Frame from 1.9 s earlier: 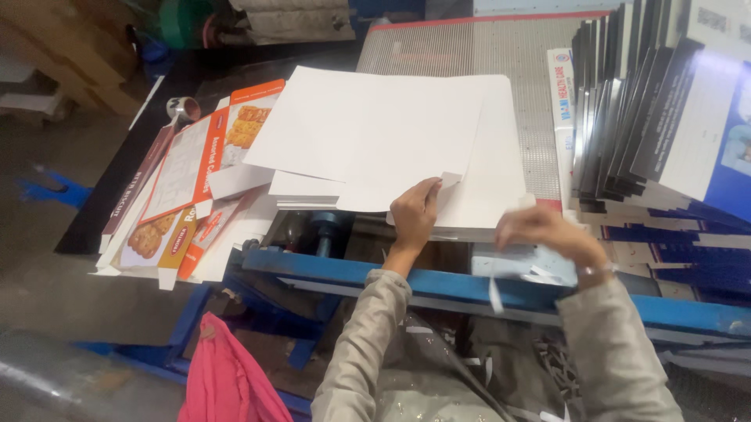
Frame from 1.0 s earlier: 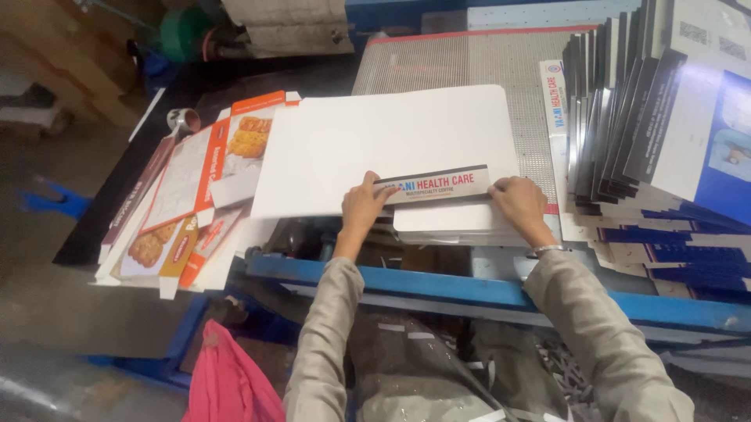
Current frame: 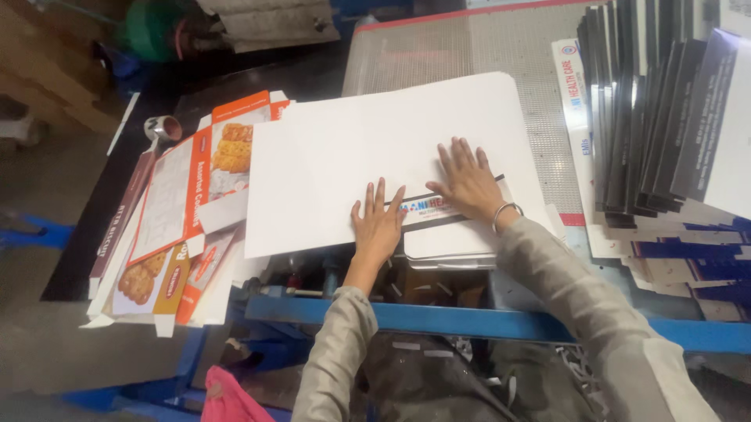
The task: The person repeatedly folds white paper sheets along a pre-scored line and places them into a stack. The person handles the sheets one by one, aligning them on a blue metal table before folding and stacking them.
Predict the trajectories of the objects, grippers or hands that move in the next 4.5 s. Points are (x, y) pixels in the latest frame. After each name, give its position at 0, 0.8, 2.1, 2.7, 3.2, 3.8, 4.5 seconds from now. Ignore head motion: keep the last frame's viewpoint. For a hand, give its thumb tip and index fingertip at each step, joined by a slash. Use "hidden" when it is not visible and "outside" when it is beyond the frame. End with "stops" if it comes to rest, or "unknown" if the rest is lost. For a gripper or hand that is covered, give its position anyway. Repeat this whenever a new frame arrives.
white printed folder sheet: (381, 166) (382, 168) (382, 170) (372, 174) (389, 195) (417, 217) outside
left hand: (404, 213)/(402, 189) (459, 216)/(464, 197) (458, 218)/(460, 209) (452, 219)/(451, 195) (482, 288)/(475, 265) (347, 239)/(351, 233) (679, 131)/(660, 100)
right hand: (420, 191)/(431, 150) (458, 197)/(458, 175) (446, 183)/(445, 153) (459, 226)/(471, 189) (504, 278)/(496, 264) (545, 303)/(594, 264) outside

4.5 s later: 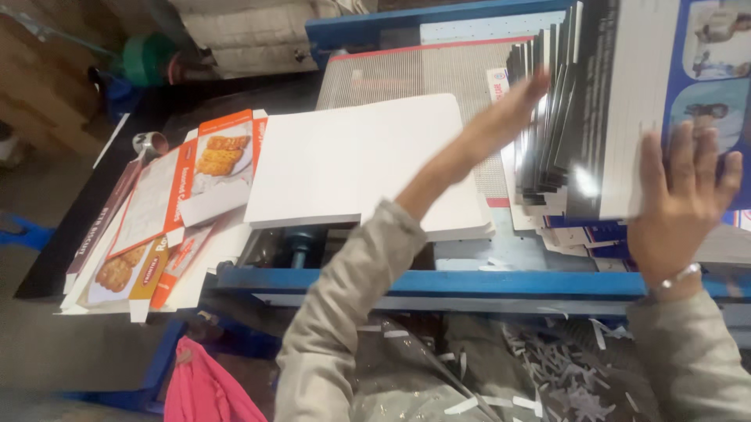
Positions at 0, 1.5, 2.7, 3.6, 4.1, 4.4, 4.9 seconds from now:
white printed folder sheet: (663, 111) (603, 118) stops
white printed folder sheet: (364, 162) (360, 154) (362, 143) (358, 146) (358, 149) (357, 150) (364, 153)
white tape backing strip: hidden hidden (449, 197) (480, 205) hidden hidden hidden
left hand: (535, 94)/(537, 84) (449, 234)/(428, 204) (435, 203)/(442, 184) (431, 195)/(432, 190) (435, 198)/(434, 192) (411, 209)/(403, 193) (381, 198)/(372, 177)
right hand: (653, 180)/(642, 147) (487, 208)/(478, 206) (450, 191)/(449, 188) (488, 204)/(486, 205) (451, 193)/(448, 184) (463, 189)/(464, 186) (471, 184)/(477, 188)

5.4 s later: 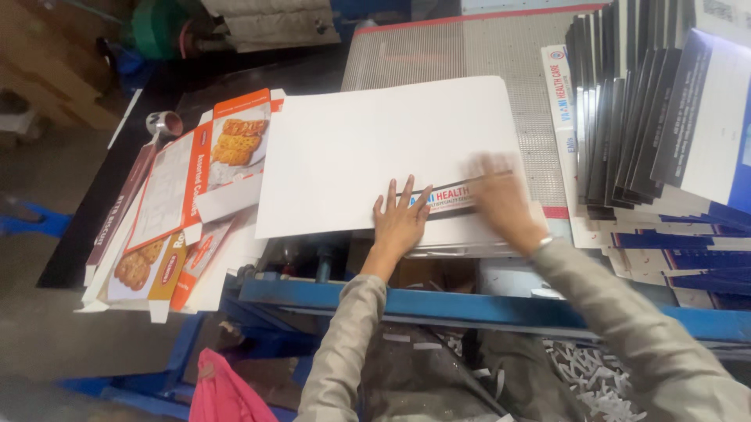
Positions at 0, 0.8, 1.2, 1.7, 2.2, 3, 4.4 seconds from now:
white printed folder sheet: (387, 158) (386, 156) (372, 177) (411, 174) (411, 172) (418, 171) outside
left hand: (428, 211)/(431, 187) (468, 208)/(464, 184) (471, 212)/(460, 181) (480, 241)/(462, 211) (492, 255)/(485, 227) (483, 237)/(473, 240) outside
right hand: (477, 195)/(471, 180) (468, 186)/(463, 150) (466, 168)/(465, 145) (500, 260)/(488, 238) (493, 243)/(488, 231) (480, 245)/(485, 239) (491, 221)/(482, 209)

